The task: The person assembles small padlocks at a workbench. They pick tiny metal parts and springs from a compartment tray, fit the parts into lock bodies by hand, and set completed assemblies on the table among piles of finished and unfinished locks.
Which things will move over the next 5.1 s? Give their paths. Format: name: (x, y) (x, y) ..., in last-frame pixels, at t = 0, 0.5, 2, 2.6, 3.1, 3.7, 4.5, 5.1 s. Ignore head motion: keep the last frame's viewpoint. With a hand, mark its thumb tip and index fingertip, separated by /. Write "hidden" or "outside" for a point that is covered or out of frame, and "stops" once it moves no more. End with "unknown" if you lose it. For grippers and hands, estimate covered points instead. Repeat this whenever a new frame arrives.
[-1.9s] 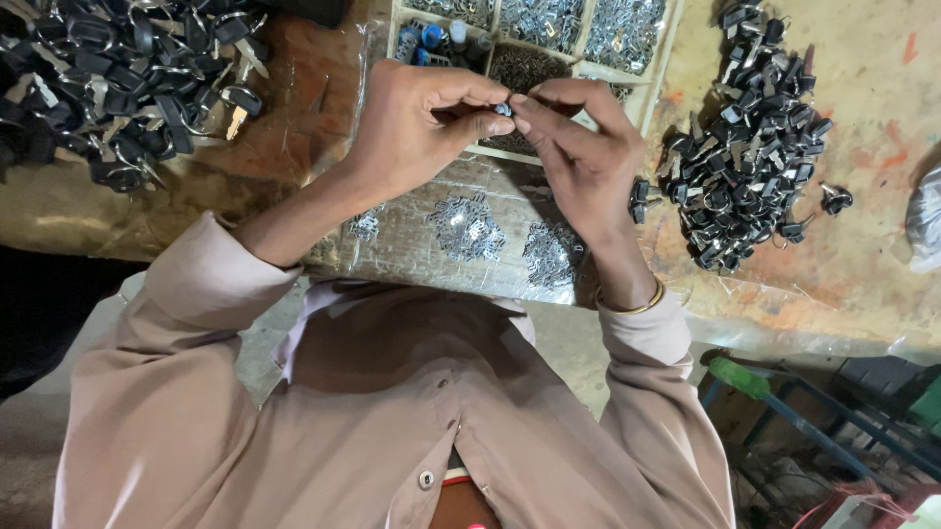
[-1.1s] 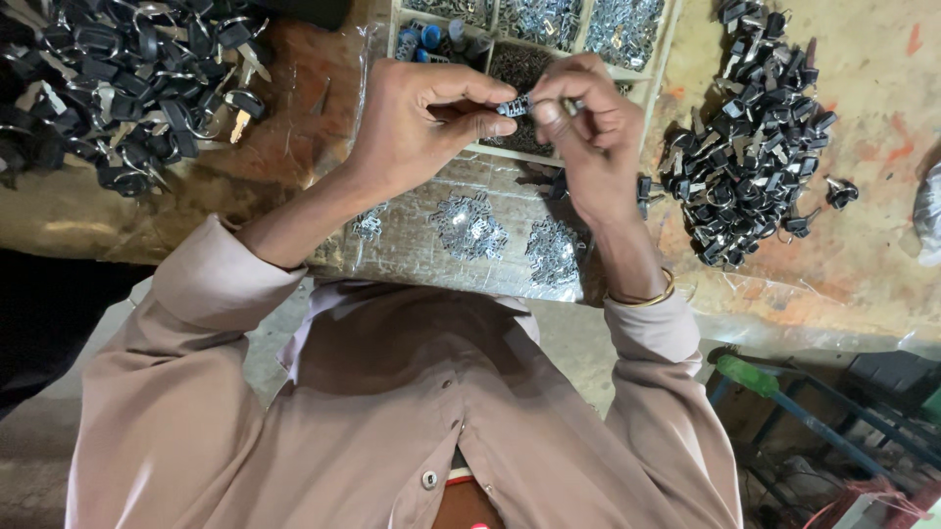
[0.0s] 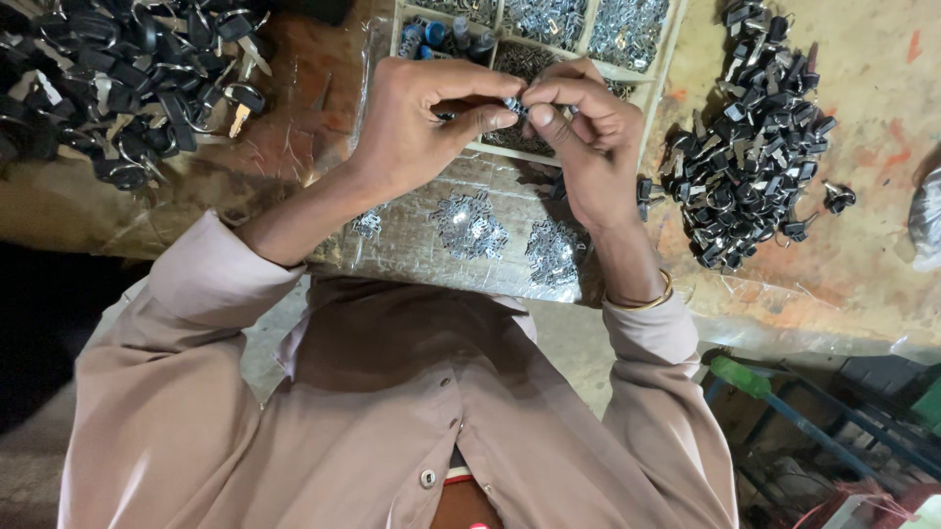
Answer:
silver lock cylinder with blue cap: (515, 106) (512, 106) (523, 107) (522, 110) (522, 107) (499, 153) (443, 294) (451, 285)
left hand: (508, 114)/(515, 84) (508, 112)/(506, 92) (508, 113)/(506, 96) (502, 113)/(505, 97) (506, 112)/(503, 96) (476, 165)/(473, 149) (434, 301)/(431, 281) (440, 295)/(437, 276)
right hand: (536, 113)/(535, 96) (536, 110)/(536, 90) (560, 88)/(565, 79) (543, 112)/(540, 96) (601, 90)/(596, 55) (536, 261)/(556, 254) (508, 304)/(525, 285) (518, 299)/(522, 295)

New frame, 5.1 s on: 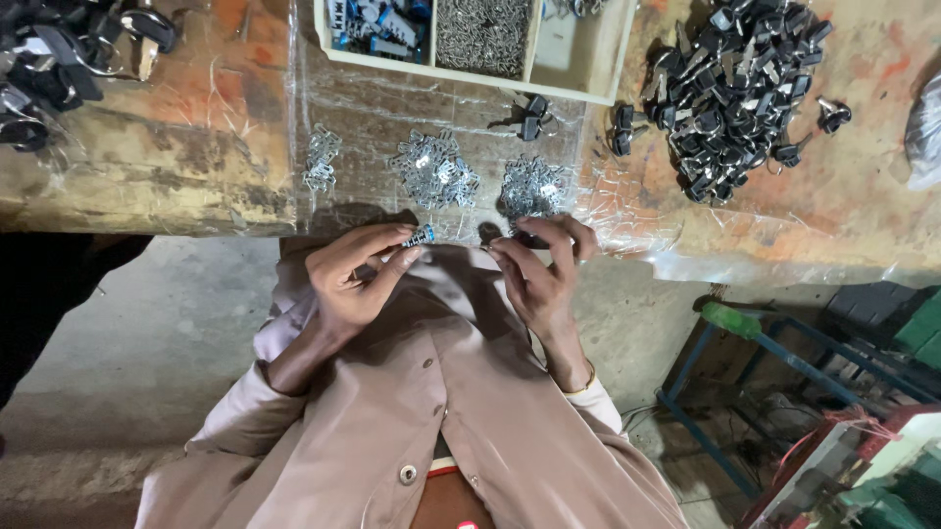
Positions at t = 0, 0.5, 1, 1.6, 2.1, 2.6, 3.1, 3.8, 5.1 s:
silver lock cylinder with blue cap: (419, 237) (421, 233) (422, 233) (418, 234) (416, 232) (419, 232) (321, 233) (356, 232) (382, 235)
left hand: (409, 249)/(402, 227) (412, 248)/(405, 227) (411, 250)/(407, 231) (411, 251)/(402, 233) (411, 248)/(401, 230) (404, 249)/(401, 232) (320, 253)/(301, 238) (353, 250)/(338, 233) (370, 255)/(367, 246)
right hand: (495, 248)/(499, 243) (460, 246)/(453, 231) (435, 240)/(450, 211) (459, 251)/(480, 221) (455, 254)/(460, 244) (426, 249)/(436, 236) (343, 186)/(325, 144) (403, 254)/(397, 233) (395, 256)/(396, 245)

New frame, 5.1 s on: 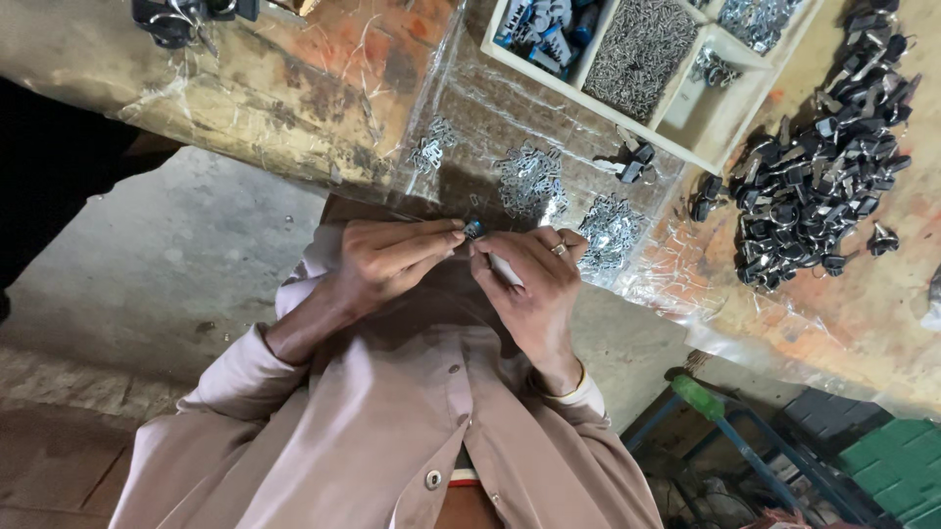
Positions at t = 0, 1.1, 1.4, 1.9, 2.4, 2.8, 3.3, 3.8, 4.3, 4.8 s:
silver lock cylinder with blue cap: (469, 231) (487, 234) (490, 234) (483, 236) (481, 231) (485, 232) (427, 218) (451, 218) (464, 218) (464, 218)
left hand: (449, 246)/(453, 237) (476, 249)/(474, 226) (473, 248)/(475, 230) (469, 250)/(468, 230) (469, 246)/(467, 223) (463, 246)/(468, 227) (413, 234)/(407, 214) (437, 236)/(436, 215) (451, 234)/(449, 214) (452, 232)/(449, 212)
right hand: (477, 254)/(486, 245) (509, 251)/(518, 241) (496, 251)/(510, 236) (502, 258)/(527, 234) (505, 261)/(509, 250) (487, 250)/(506, 229) (454, 225)/(456, 186) (471, 255)/(468, 241) (477, 277)/(481, 273) (458, 228)/(465, 214)

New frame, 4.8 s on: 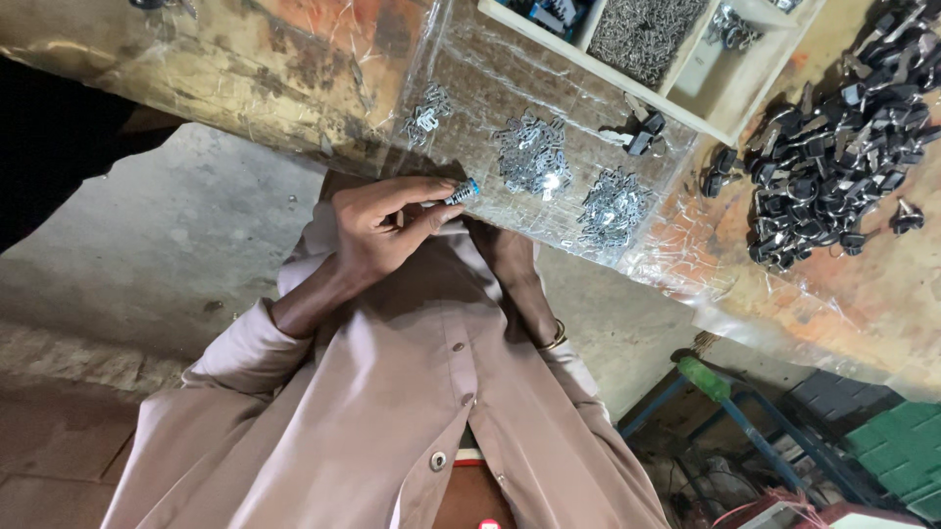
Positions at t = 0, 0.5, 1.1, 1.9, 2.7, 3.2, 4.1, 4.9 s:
silver lock cylinder with blue cap: (462, 193) (463, 193) (462, 193) (422, 193) (481, 210) (483, 209) (497, 232) (502, 233)
black-headed keys on a ring: (643, 132) (643, 132) (643, 132) (643, 132) (643, 132) (643, 132) (643, 132) (677, 234)
left hand: (450, 208)/(445, 186) (451, 210)/(447, 188) (450, 210)/(446, 188) (413, 211)/(402, 188) (469, 224)/(468, 202) (470, 223)/(468, 200) (474, 242)/(482, 229) (497, 240)/(502, 220)
right hand: (458, 205)/(465, 191) (470, 204)/(479, 188) (455, 207)/(458, 186) (481, 203)/(480, 180) (538, 234)/(541, 220) (525, 230)/(539, 213) (487, 246)/(512, 216) (655, 224)/(671, 215)

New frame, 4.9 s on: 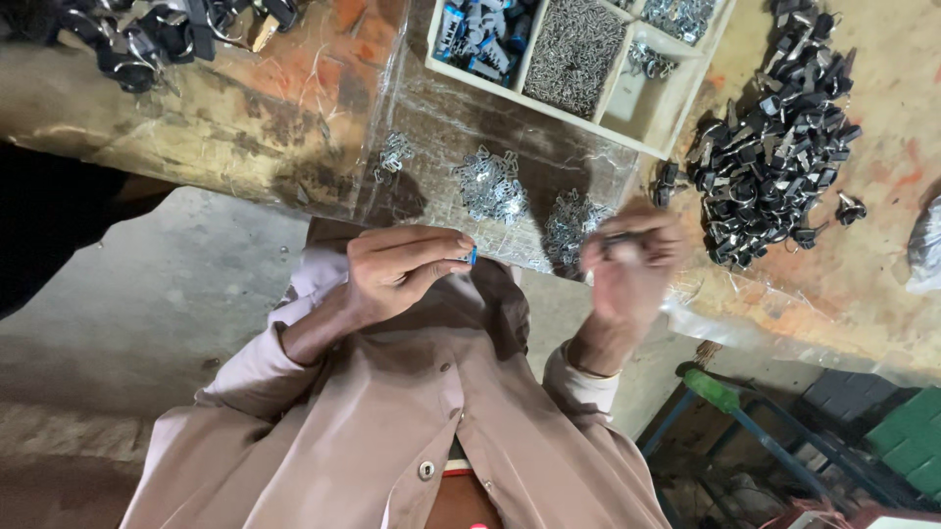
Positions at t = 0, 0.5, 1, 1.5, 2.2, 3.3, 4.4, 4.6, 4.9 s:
black-headed keys on a ring: (623, 241) (511, 254) (521, 255) hidden hidden hidden hidden hidden hidden
black-headed keys on a ring: (665, 184) (665, 184) (665, 184) (665, 184) (693, 204) (609, 155) (617, 119) stops
left hand: (463, 263)/(463, 244) (449, 253)/(451, 239) (460, 261)/(448, 236) (453, 239)/(447, 220) (508, 67)/(512, 47) (561, 70)/(585, 43) (560, 62)/(566, 25) (557, 63)/(563, 28) (558, 69)/(562, 37)
right hand: (602, 234)/(614, 224) (495, 264)/(503, 241) (522, 260)/(513, 243) outside (702, 218)/(718, 200) (599, 143)/(615, 125) (595, 48)/(603, 31) (586, 53)/(596, 35) (612, 49)/(626, 35)

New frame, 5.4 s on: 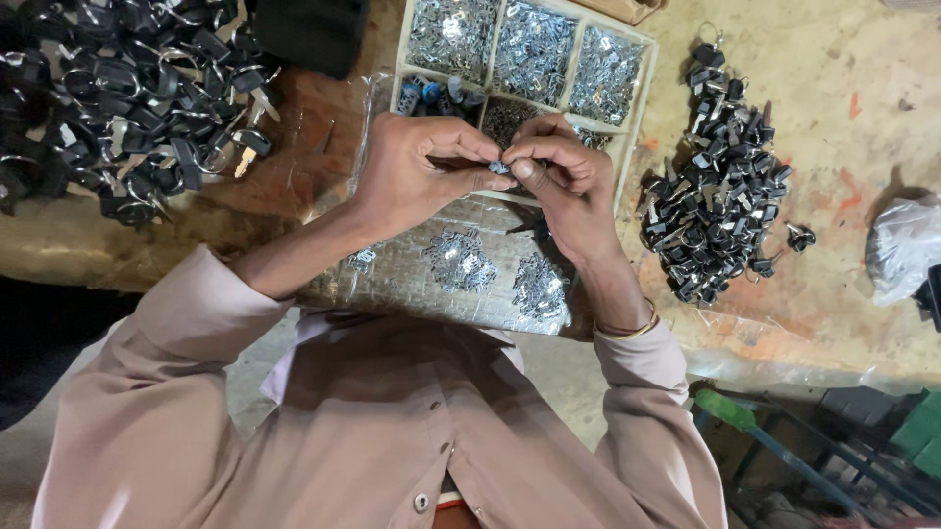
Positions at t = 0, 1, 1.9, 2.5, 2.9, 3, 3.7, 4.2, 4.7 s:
right hand: (512, 168)/(509, 156) (510, 167)/(505, 157) (529, 156)/(531, 142) (516, 163)/(520, 147) (526, 156)/(526, 143) (525, 159)/(521, 148) (519, 163)/(514, 148) (522, 161)/(519, 146) (535, 147)/(534, 127)

